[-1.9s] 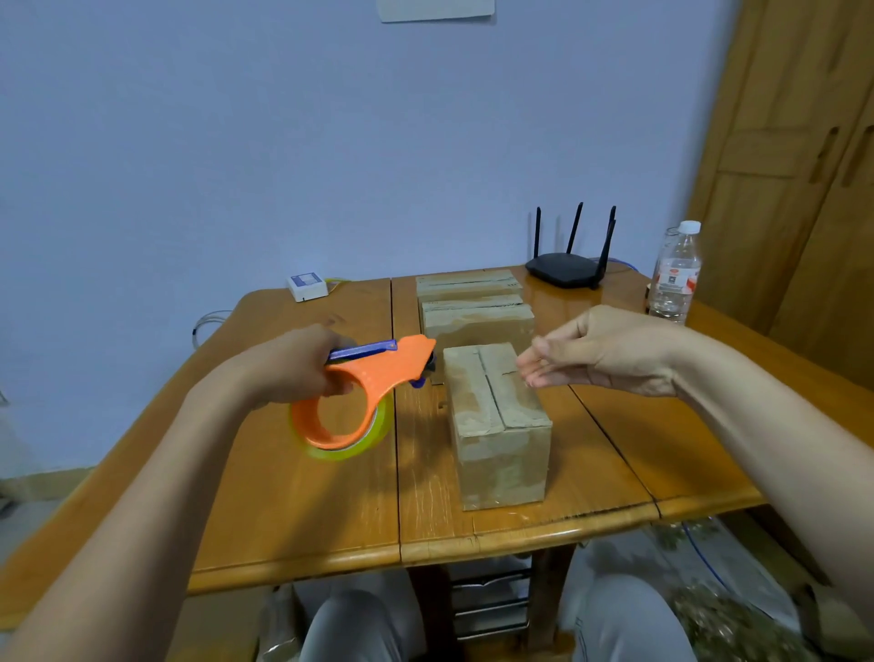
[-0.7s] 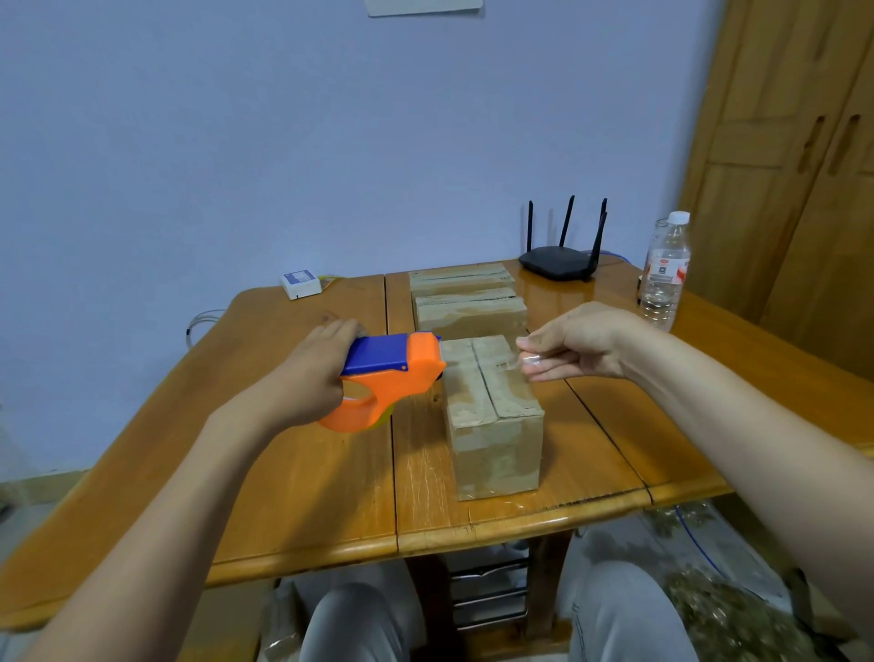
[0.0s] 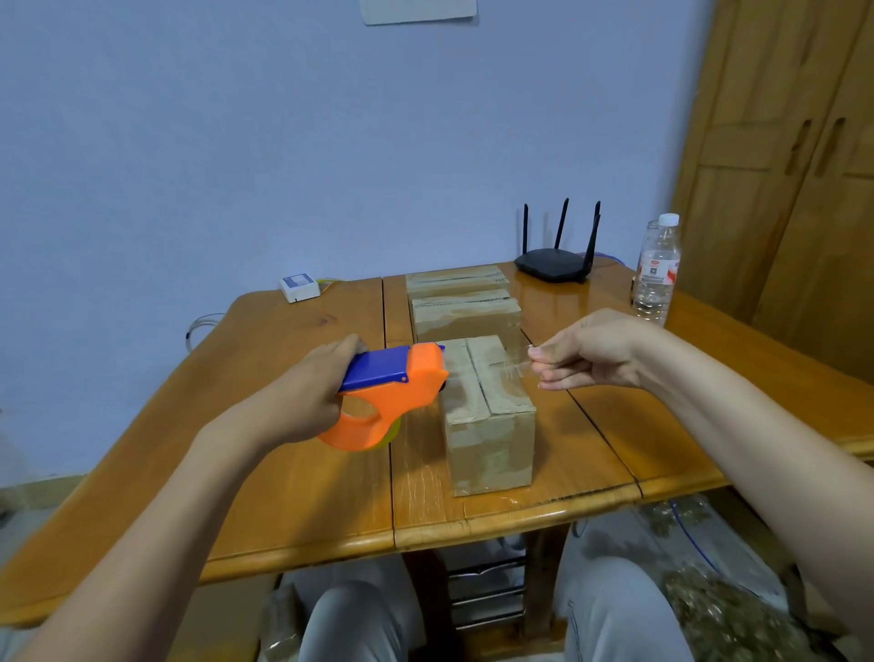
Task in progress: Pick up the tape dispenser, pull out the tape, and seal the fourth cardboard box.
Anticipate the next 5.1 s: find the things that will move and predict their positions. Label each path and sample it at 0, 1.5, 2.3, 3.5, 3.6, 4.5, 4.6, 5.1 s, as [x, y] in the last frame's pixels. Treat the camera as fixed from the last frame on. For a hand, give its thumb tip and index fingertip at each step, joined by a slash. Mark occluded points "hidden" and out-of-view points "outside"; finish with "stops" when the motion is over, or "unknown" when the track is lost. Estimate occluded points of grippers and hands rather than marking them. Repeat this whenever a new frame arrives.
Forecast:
orange tape dispenser with yellow roll: [380, 393] [341, 404] [322, 427] [332, 458] stops
strip of clear tape: [489, 370] [465, 356] [483, 339] [483, 384] [485, 388] [482, 407] [483, 404] [484, 399]
left hand: [342, 395]/[370, 370] [317, 363]/[353, 347] [311, 411]/[310, 412] [439, 403]/[438, 395] [435, 414]/[438, 404] [421, 411]/[421, 410] [423, 410]/[422, 411] [426, 405]/[423, 411]
right hand: [529, 362]/[530, 364] [499, 319]/[507, 320] [504, 311]/[504, 317] [525, 369]/[529, 370] [534, 373]/[537, 376] [540, 393]/[537, 391] stops

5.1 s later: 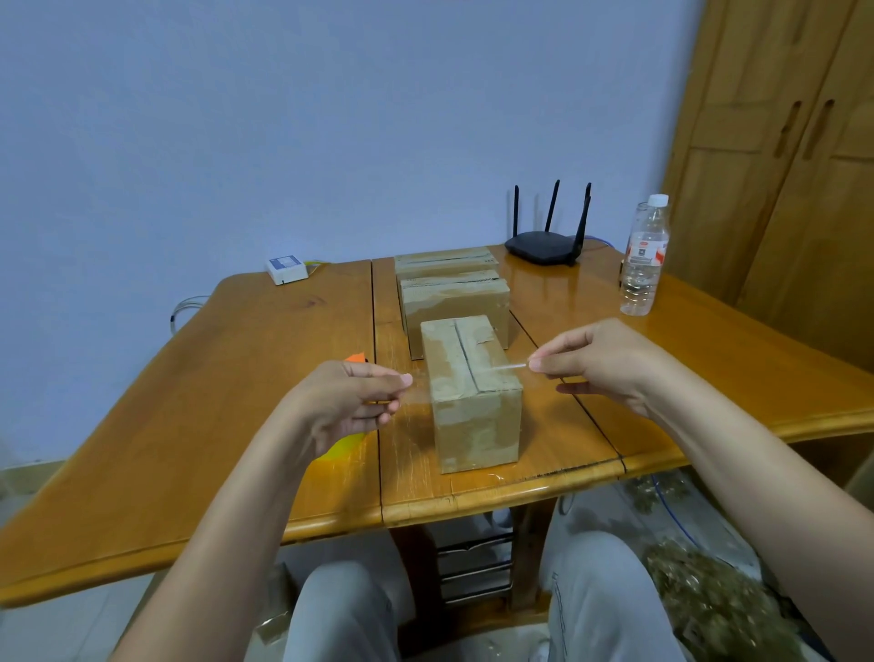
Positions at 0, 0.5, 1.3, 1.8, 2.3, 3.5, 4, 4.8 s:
strip of clear tape: [471, 377] [471, 380] [469, 387] [470, 394] stops
left hand: [413, 383]/[411, 389] [412, 386]/[410, 388] [411, 390]/[406, 389] [415, 403]/[411, 395] [427, 409]/[420, 399] [456, 380]/[457, 373] [465, 406]/[465, 387] [443, 408]/[442, 396]
right hand: [530, 367]/[530, 364] [528, 370]/[534, 342] [526, 376]/[533, 372] [521, 392]/[523, 383] [519, 393]/[522, 385] [476, 379]/[468, 359] [481, 405]/[471, 376] [483, 400]/[471, 372]

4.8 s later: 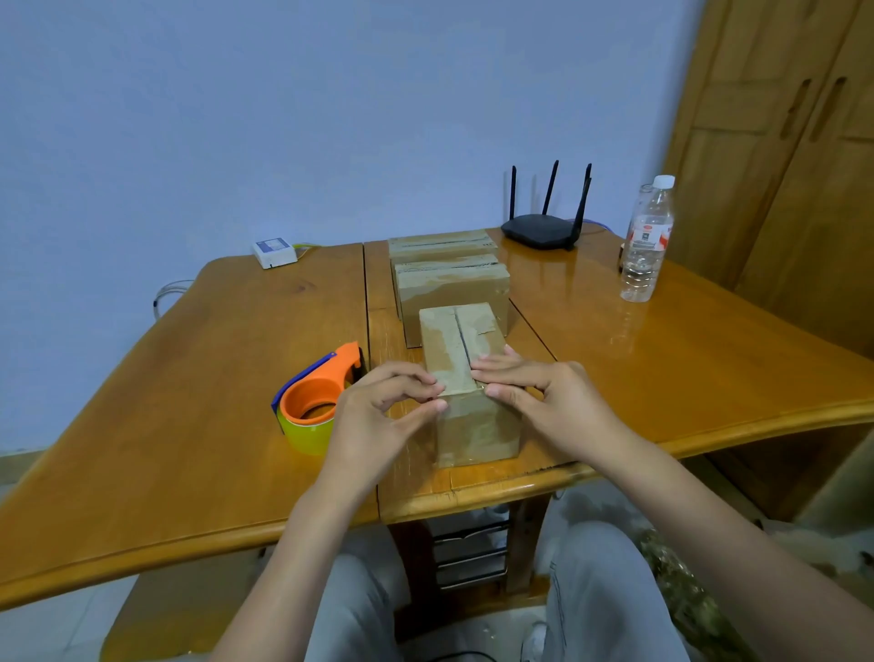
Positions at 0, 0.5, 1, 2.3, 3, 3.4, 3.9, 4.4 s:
small cardboard box: [471, 385] [470, 385] [472, 383] [443, 355] [443, 341] [457, 294] [464, 344] [463, 372]
left hand: [443, 401]/[441, 388] [446, 403]/[437, 393] [448, 412]/[439, 395] [432, 341]/[385, 327] [398, 326]/[388, 322] [388, 322]/[390, 315] [494, 407]/[404, 286] [482, 439]/[416, 321]
right hand: [485, 392]/[472, 363] [491, 390]/[495, 337] [526, 362]/[505, 338] [514, 338]/[487, 316] [509, 332]/[516, 284] [533, 339]/[539, 282] [490, 401]/[479, 357] [494, 342]/[504, 309]

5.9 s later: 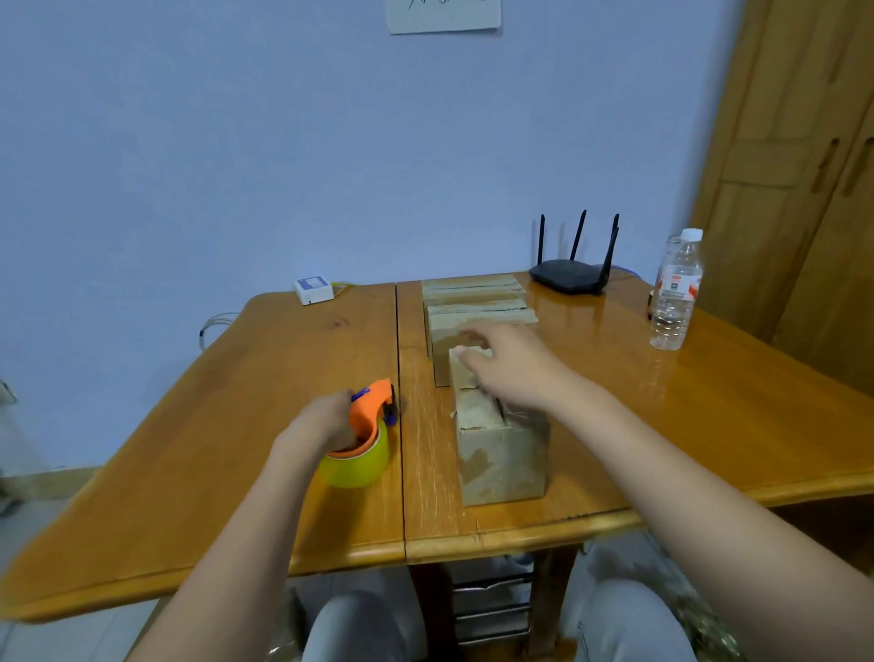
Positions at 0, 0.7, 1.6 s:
orange tape dispenser with yellow roll: [361, 437] [368, 405] [375, 428]
left hand: [351, 436]/[348, 400] [374, 400]/[397, 374] [387, 444]/[421, 418]
right hand: [456, 348]/[456, 326] [407, 350]/[422, 329] [436, 357]/[446, 360]

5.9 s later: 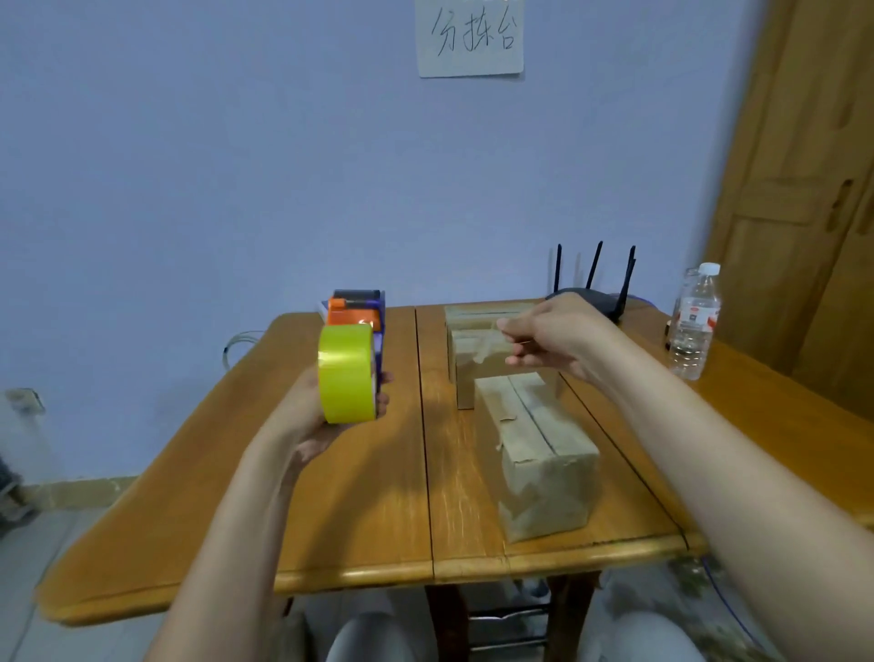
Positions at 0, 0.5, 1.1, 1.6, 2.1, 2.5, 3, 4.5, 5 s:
orange tape dispenser with yellow roll: [352, 358] [378, 450] [419, 422] stops
strip of clear tape: [488, 345] [515, 361] [507, 367] [532, 407] [547, 398] [540, 411] [546, 443] [526, 418] [530, 420]
left hand: [377, 378]/[381, 362] [364, 447]/[358, 432] [430, 355]/[440, 354] [494, 355]/[530, 386] [503, 383]/[538, 382] [514, 433]/[522, 425] [517, 449]/[517, 453] [482, 414]/[474, 418] [475, 420]/[475, 424]
right hand: [500, 327]/[503, 336] [520, 344]/[524, 347] [514, 367]/[523, 366] [546, 409]/[545, 387] [541, 367]/[537, 355] [562, 396]/[557, 367] [577, 422]/[579, 420] [577, 405]/[572, 404] [582, 415]/[579, 405]

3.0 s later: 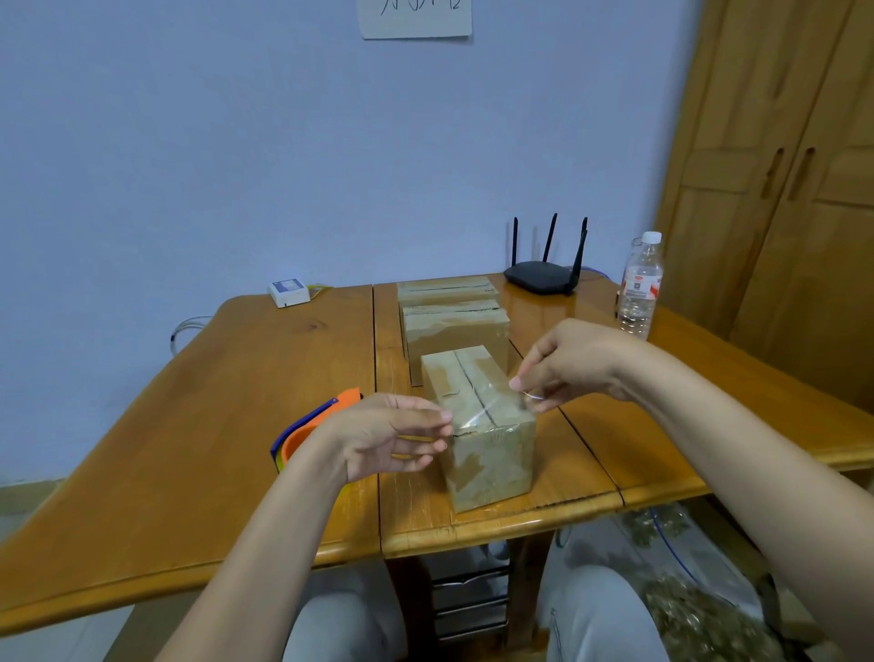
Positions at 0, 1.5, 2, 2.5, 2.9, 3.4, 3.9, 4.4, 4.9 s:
small cardboard box: [479, 427] [479, 427] [479, 427] [479, 427] [479, 427] [479, 427] [479, 427] [479, 427] [471, 408]
strip of clear tape: [485, 414] [466, 390] [472, 392] [466, 416] [469, 412] [470, 417] [471, 421] [468, 417] [471, 400]
left hand: [455, 421]/[456, 425] [420, 388]/[415, 393] [416, 395]/[417, 399] [404, 407]/[406, 418] [405, 410]/[409, 418] [406, 409]/[408, 420] [409, 415]/[413, 424] [403, 409]/[406, 412] [409, 392]/[411, 395]
right hand: [515, 392]/[518, 390] [515, 375]/[512, 374] [522, 384]/[519, 374] [524, 399]/[525, 386] [531, 397]/[524, 391] [532, 404]/[523, 405] [527, 412]/[524, 410] [525, 407]/[520, 395] [529, 376]/[521, 362]

